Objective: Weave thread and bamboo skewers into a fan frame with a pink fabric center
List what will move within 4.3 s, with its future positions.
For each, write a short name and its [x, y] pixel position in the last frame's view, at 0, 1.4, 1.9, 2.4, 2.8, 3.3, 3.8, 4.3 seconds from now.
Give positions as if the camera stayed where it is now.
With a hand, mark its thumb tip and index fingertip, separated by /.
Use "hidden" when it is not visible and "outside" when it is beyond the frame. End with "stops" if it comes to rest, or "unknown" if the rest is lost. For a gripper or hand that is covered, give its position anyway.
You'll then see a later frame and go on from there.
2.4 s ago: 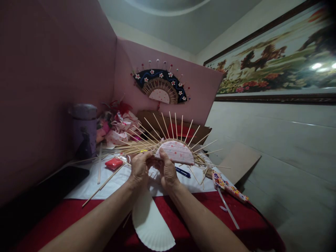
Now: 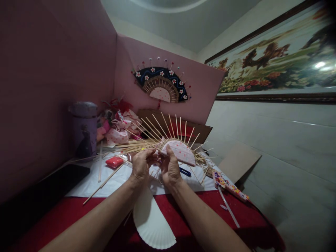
bamboo skewer fan frame with pink fabric center: [177, 148] [176, 146] [171, 143] stops
left hand: [154, 151]/[155, 151] [164, 149]/[161, 153] [159, 149]/[159, 151] [159, 147]/[158, 150] [159, 147]/[159, 148] [163, 149]/[161, 148] [155, 144]/[155, 147] [152, 146]/[151, 148]
right hand: [168, 146]/[162, 149] [162, 148]/[156, 153] [160, 149]/[159, 148] [165, 147]/[160, 146] [165, 147]/[161, 146] [167, 146]/[160, 145] [170, 145]/[162, 144] [169, 145]/[165, 145]

